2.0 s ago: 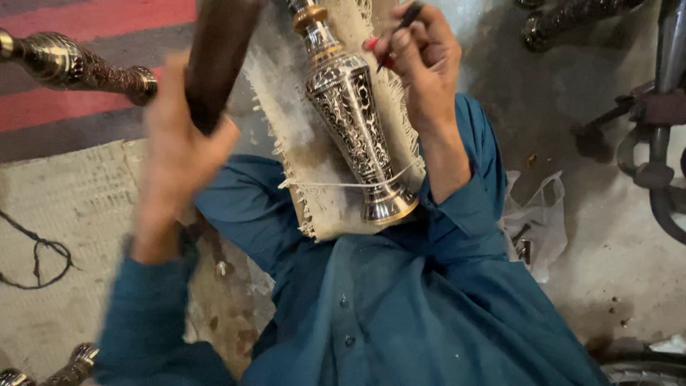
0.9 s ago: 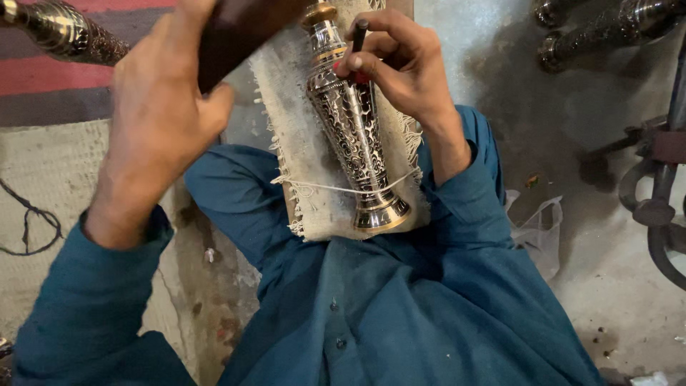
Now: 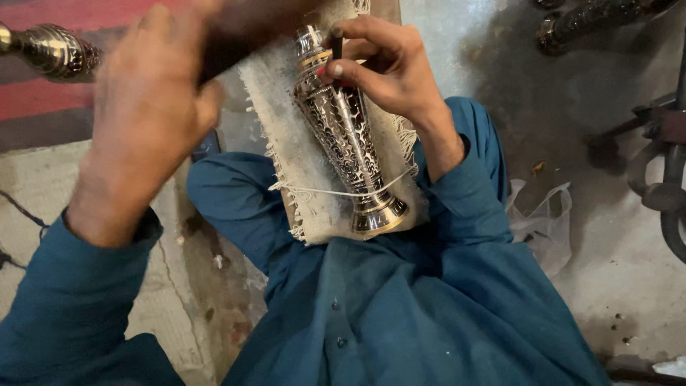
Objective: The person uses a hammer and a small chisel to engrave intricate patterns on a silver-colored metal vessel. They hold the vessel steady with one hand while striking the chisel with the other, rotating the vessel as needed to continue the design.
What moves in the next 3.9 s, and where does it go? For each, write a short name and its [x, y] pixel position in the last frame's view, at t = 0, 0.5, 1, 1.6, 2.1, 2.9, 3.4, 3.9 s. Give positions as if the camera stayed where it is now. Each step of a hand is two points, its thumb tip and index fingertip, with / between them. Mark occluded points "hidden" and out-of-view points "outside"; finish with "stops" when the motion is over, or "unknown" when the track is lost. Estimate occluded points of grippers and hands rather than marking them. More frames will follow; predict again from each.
dark wooden mallet stick: [230, 41] [239, 31] [240, 34] [214, 14] [183, 16] [208, 131] [239, 76] [223, 61]
small metal chisel: [336, 53] [332, 56] [327, 58] [332, 47] [316, 55] [332, 51] [340, 46] [334, 45]
left hand: [205, 75]/outside [203, 76]/outside [196, 65]/outside [205, 59]/outside [166, 66]/outside [281, 145]/[248, 123] [240, 132]/[213, 71] [225, 95]/[201, 21]
right hand: [335, 70]/[330, 38] [331, 72]/[325, 40] [329, 71]/[320, 43] [329, 58]/[326, 30] [317, 71]/[306, 33] [331, 64]/[325, 31] [336, 58]/[331, 25] [328, 60]/[324, 18]

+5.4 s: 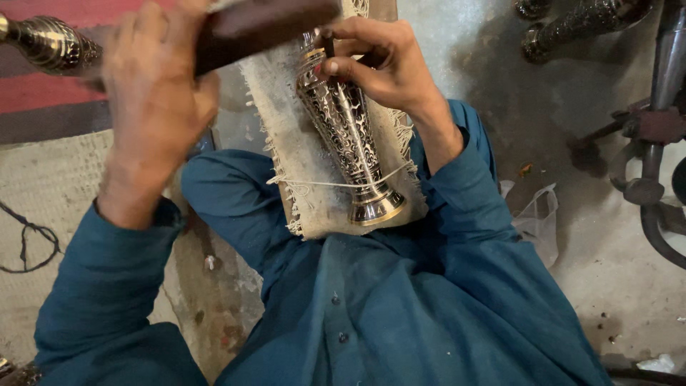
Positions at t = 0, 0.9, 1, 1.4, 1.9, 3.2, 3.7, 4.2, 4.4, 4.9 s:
dark wooden mallet stick: [225, 41] [222, 25] [203, 23] [208, 30] [169, 79] [220, 168] [217, 166] [216, 169] [221, 168] [225, 158]
small metal chisel: [329, 50] [334, 41] [335, 42] [317, 49] [451, 40] hidden hidden hidden hidden hidden
left hand: [204, 74]/[201, 8] [211, 65]/outside [212, 60]/outside [176, 60]/outside [194, 120]/[164, 67] [242, 173]/[230, 159] [242, 171]/[231, 156] [242, 170]/[230, 156] [245, 170]/[236, 159] [245, 166]/[233, 150]
right hand: [328, 66]/[321, 37] [327, 53]/[323, 26] [331, 52]/[329, 26] [315, 55]/[311, 28] [440, 22]/[439, 5] [473, 310]/[469, 282] [462, 330]/[451, 313] [527, 198]/[535, 210] [472, 256]/[483, 266] [472, 264]/[483, 264]

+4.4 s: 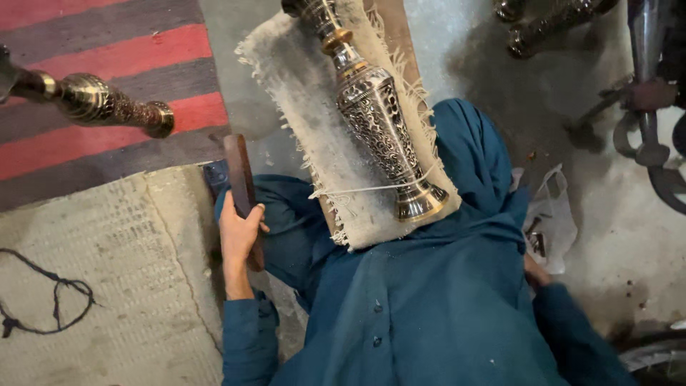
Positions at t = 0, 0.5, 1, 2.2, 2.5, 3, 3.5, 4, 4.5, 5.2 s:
dark wooden mallet stick: [242, 197] [245, 187] [227, 204] [277, 163] [290, 142] [280, 135] [271, 137] [263, 138] [251, 141] [256, 121]
left hand: [265, 195]/[255, 186] [265, 191]/[250, 179] [250, 193]/[226, 185] [308, 194]/[271, 174] [296, 180]/[264, 131] [280, 161]/[264, 115] [274, 172]/[248, 136] [267, 164]/[248, 147] [257, 157]/[243, 153] [262, 131]/[250, 129]
right hand: [490, 248]/[502, 257] [491, 257]/[501, 256] [533, 142]/[527, 132] [358, 79]/[348, 57] [358, 84]/[350, 67] [356, 85]/[355, 71] [357, 88]/[345, 67] [358, 89]/[350, 71] [357, 89]/[349, 74] [356, 77]/[347, 56]

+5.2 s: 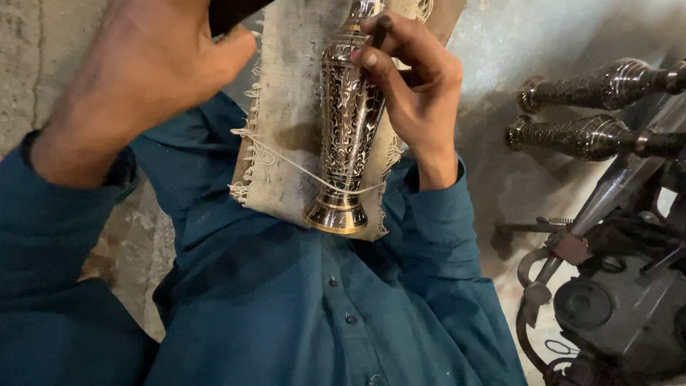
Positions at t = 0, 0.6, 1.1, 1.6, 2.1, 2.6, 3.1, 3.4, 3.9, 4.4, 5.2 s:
dark wooden mallet stick: [234, 13] [226, 22] [247, 78] [234, 65] [239, 56] [211, 51] [241, 41] [226, 30] [238, 30] [235, 33] [220, 86]
small metal chisel: [377, 39] [359, 35] [358, 46] [352, 45] [354, 47] [351, 47] [352, 53] [350, 47] [372, 33] [352, 38] [351, 58]
left hand: [234, 30]/[220, 16] [204, 46]/[202, 15] [253, 136]/[229, 74] [228, 97]/[204, 31] [220, 75]/[209, 11] [216, 73]/[204, 19] [215, 66]/[207, 32] [217, 54]/[206, 27] [236, 48]/outside [215, 58]/[203, 19] [268, 140]/[237, 92]
right hand: [367, 53]/[373, 25] [366, 50]/[369, 30] [363, 67]/[366, 47] [354, 65]/[360, 57] [355, 66]/[362, 63] [352, 71]/[358, 54] [352, 69]/[353, 42] [352, 67]/[354, 50] [364, 50]/[362, 20] [348, 53]/[351, 25] [354, 79]/[356, 60]

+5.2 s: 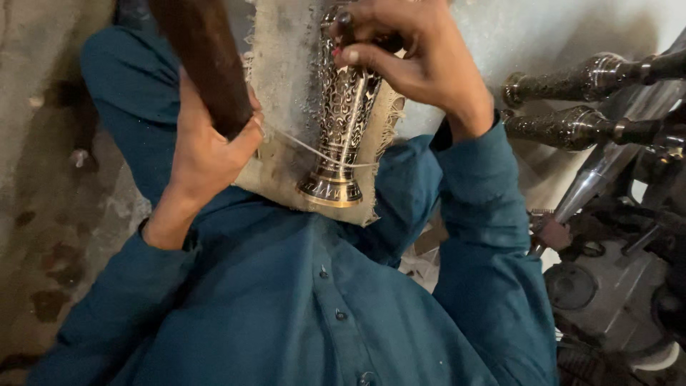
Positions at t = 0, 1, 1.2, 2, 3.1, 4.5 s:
dark wooden mallet stick: [208, 59] [246, 45] [246, 44] [246, 37] [205, 28] [213, 85]
small metal chisel: [346, 34] [343, 42] [342, 43] hidden [343, 29] [446, 99]
left hand: [258, 121]/[226, 66] [205, 86]/[213, 19] [204, 83]/[207, 19] [196, 77]/[195, 11] [213, 64]/outside [202, 118]/[216, 64]
right hand: [348, 57]/[351, 38] [347, 64]/[346, 48] [351, 66]/[345, 52] [350, 63]/[343, 39] [344, 51]/[347, 43] [454, 94]/[454, 85]

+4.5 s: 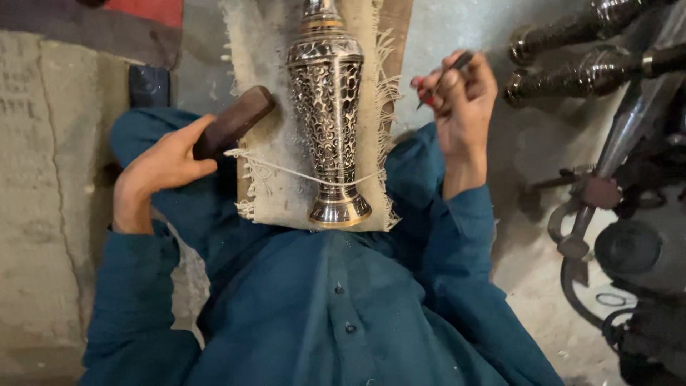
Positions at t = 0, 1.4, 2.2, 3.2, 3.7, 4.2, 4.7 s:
dark wooden mallet stick: [223, 129] [234, 122] [205, 95] [198, 89] [235, 71] [202, 83] [193, 78]
small metal chisel: [444, 79] [327, 29] [299, 37] [297, 41] [301, 38] [296, 39] [295, 45]
left hand: [221, 160]/[222, 109] [242, 140]/[220, 103] [239, 140]/[194, 103] [239, 122]/[173, 72] [232, 120]/[198, 66] [228, 121]/[188, 70] [219, 114]/[176, 66]
right hand: [451, 73]/[449, 63] [341, 51]/[333, 22] [319, 57]/[316, 36] [317, 56]/[310, 37] [319, 57]/[309, 38] [315, 56]/[292, 30] [307, 63]/[290, 47]

